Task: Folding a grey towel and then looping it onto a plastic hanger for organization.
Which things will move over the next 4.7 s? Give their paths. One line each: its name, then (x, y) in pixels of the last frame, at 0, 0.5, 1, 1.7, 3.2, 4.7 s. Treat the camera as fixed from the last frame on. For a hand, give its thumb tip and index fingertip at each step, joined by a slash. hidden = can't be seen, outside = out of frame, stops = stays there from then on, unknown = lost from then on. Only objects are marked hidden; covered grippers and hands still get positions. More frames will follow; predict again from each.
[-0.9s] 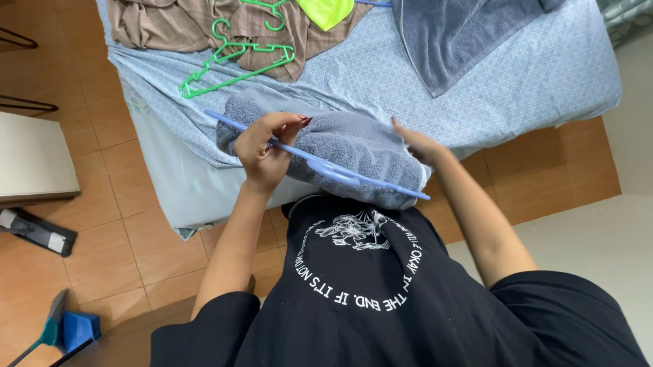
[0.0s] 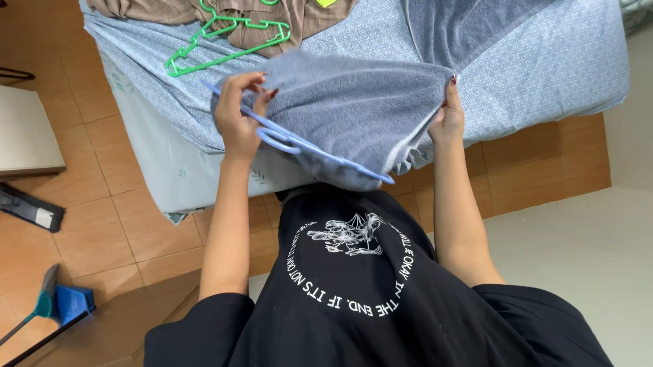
grey towel: (342, 114) (311, 108) (307, 100) (309, 116) outside (378, 89)
light blue plastic hanger: (296, 141) (294, 125) (291, 125) (283, 150) (207, 98) (291, 96)
left hand: (271, 90)/(260, 82) (269, 157)/(251, 137) (300, 145)/(279, 136) (299, 153)/(307, 161) (201, 108)/(212, 104) (285, 108)/(294, 107)
right hand: (447, 83)/(438, 83) (346, 160)/(346, 158) (341, 134)/(347, 118) (348, 141)/(344, 155) outside (431, 140)/(434, 134)

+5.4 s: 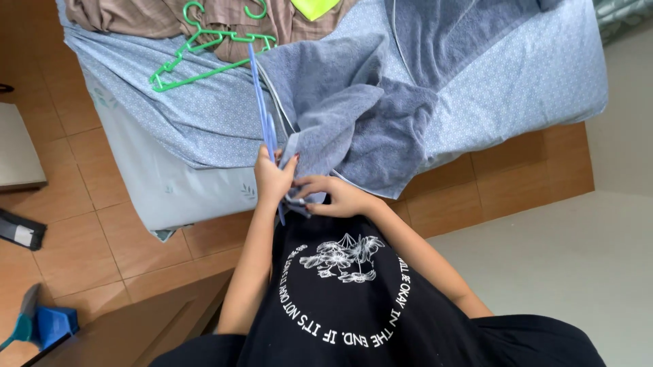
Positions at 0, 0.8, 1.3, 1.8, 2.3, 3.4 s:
grey towel: (347, 117) (338, 122) (347, 128) (351, 118) (345, 115) (324, 119)
light blue plastic hanger: (265, 122) (264, 127) (295, 117) (322, 148) (336, 145) (315, 148)
left hand: (301, 157)/(278, 154) (266, 189)/(249, 182) (274, 145)/(270, 160) (304, 163)/(293, 171) (319, 156)/(295, 122) (274, 110)/(268, 111)
right hand: (314, 206)/(304, 197) (337, 139)/(334, 127) (314, 142)/(305, 130) (323, 103)/(315, 89) (315, 120)/(302, 109) (325, 137)/(337, 106)

